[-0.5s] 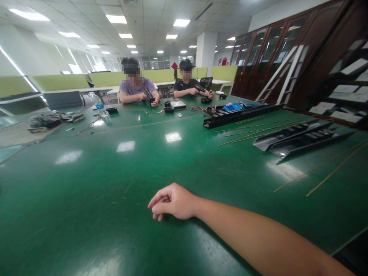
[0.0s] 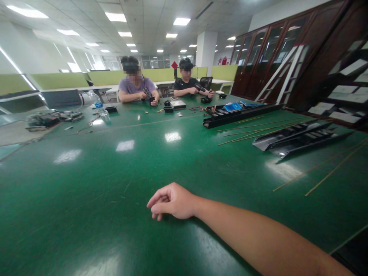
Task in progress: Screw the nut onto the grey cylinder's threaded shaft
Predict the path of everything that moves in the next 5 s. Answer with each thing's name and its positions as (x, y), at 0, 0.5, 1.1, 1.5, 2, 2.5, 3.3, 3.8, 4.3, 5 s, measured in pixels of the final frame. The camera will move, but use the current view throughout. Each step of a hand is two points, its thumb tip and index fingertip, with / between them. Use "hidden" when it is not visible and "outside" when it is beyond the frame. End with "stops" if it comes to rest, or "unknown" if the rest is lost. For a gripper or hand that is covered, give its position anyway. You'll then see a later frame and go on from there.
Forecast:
grey cylinder with threaded shaft and nut: hidden (105, 204) (151, 196) (152, 199) (152, 199) (153, 199) (152, 199) (152, 199) (150, 198) (147, 198)
right hand: (150, 214)/(148, 210) (161, 196)/(157, 190) (161, 203)/(156, 191) (160, 203)/(155, 196) (159, 202)/(155, 199) (158, 202)/(154, 200) (156, 201)/(154, 201) stops

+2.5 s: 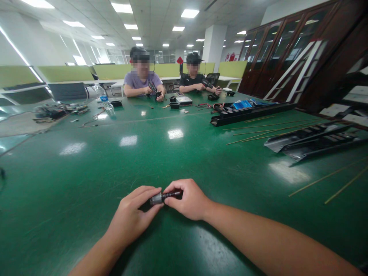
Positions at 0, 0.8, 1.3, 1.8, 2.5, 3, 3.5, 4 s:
grey cylinder with threaded shaft and nut: (161, 198) (161, 197) (160, 198) (158, 197) (156, 196) (155, 196) (153, 194) (151, 193)
left hand: (159, 203)/(162, 192) (159, 204)/(161, 191) (158, 202)/(161, 191) (157, 202)/(160, 190) (155, 202)/(157, 190) (154, 202)/(156, 189) (151, 200)/(154, 188) (149, 199)/(152, 187)

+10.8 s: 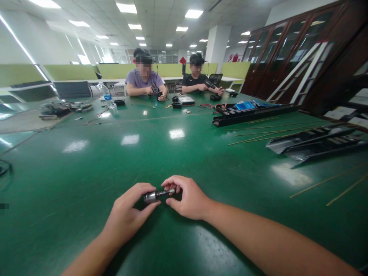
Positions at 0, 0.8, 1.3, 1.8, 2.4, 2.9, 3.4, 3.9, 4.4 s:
left hand: (156, 202)/(155, 191) (158, 205)/(159, 194) (158, 206)/(160, 196) (158, 206)/(159, 197) (157, 206)/(160, 197) (158, 206)/(159, 196) (156, 205)/(158, 195) (155, 205)/(156, 195) (153, 204)/(154, 194)
right hand: (169, 202)/(162, 189) (163, 203)/(161, 198) (164, 203)/(160, 198) (164, 203)/(160, 200) (162, 206)/(161, 200) (163, 204)/(162, 200) (164, 202)/(163, 198) stops

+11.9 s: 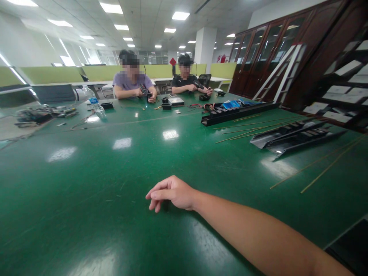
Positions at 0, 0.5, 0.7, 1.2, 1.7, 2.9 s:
right hand: (150, 197)/(147, 200) (150, 199)/(147, 200) (151, 187)/(148, 199) (165, 195)/(155, 178) (161, 197)/(154, 188) (156, 199)/(151, 193)

